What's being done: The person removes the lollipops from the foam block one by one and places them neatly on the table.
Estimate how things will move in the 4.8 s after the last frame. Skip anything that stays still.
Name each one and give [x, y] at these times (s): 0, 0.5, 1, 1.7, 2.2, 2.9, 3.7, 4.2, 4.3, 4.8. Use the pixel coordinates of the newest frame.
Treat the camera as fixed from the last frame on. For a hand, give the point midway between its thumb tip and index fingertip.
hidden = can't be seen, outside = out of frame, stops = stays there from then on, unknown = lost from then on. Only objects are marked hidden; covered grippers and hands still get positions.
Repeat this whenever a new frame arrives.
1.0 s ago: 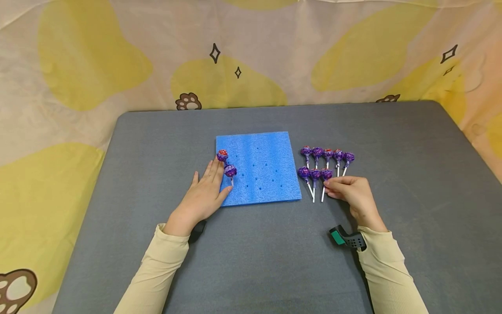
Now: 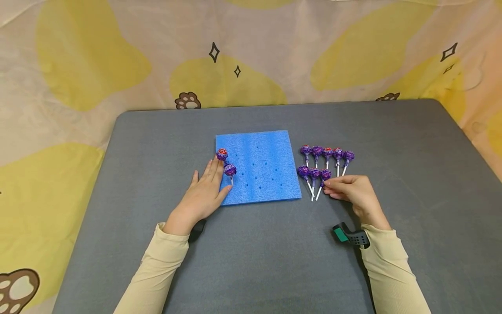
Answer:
purple wrapped lollipop: [230, 173] [230, 173] [230, 173] [230, 173] [230, 173] [230, 173] [231, 171] [234, 167] [235, 166] [247, 164]
right hand: [324, 182] [324, 182] [317, 182] [277, 182] [263, 180] [235, 169] [227, 169] [232, 166] [233, 165] [246, 162]

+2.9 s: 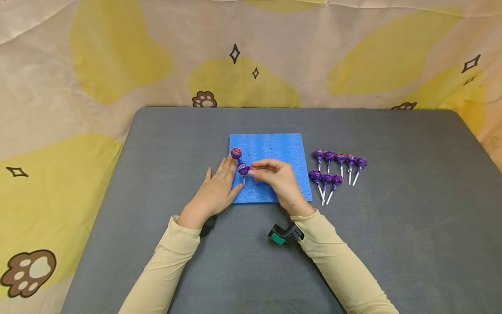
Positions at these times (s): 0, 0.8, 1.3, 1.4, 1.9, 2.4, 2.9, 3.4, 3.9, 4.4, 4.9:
purple wrapped lollipop: [243, 171] [244, 170] [247, 166] [248, 166] [261, 164] [279, 169] [299, 173] [315, 179] [333, 180] [355, 178] [350, 183]
right hand: [248, 169] [241, 168] [245, 165] [247, 164] [260, 162] [279, 166] [300, 172] [319, 177] [335, 177] [356, 176] [352, 181]

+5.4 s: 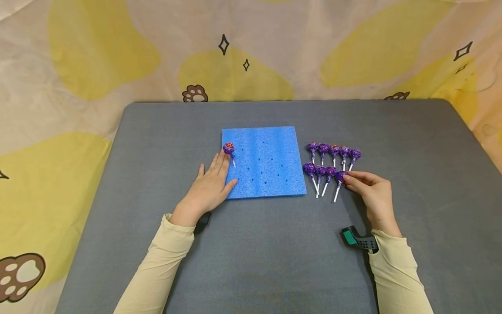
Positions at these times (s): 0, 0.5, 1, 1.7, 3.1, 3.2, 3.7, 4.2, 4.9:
right hand: [342, 175] [342, 177] [341, 179] [344, 172] [232, 155] [231, 154] [227, 157] [227, 159] [231, 155]

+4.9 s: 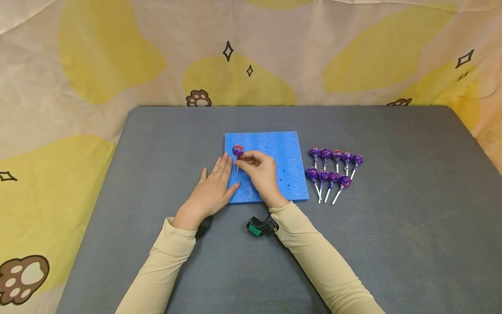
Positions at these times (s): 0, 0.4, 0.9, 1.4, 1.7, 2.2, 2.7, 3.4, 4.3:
purple and red wrapped lollipop: [238, 154] [241, 152] [257, 155] [283, 161] [290, 165] [297, 166] [311, 169] [344, 170] hidden
right hand: [234, 159] [236, 159] [251, 163] [274, 171] [282, 174] [288, 175] [302, 179] [334, 179] unknown

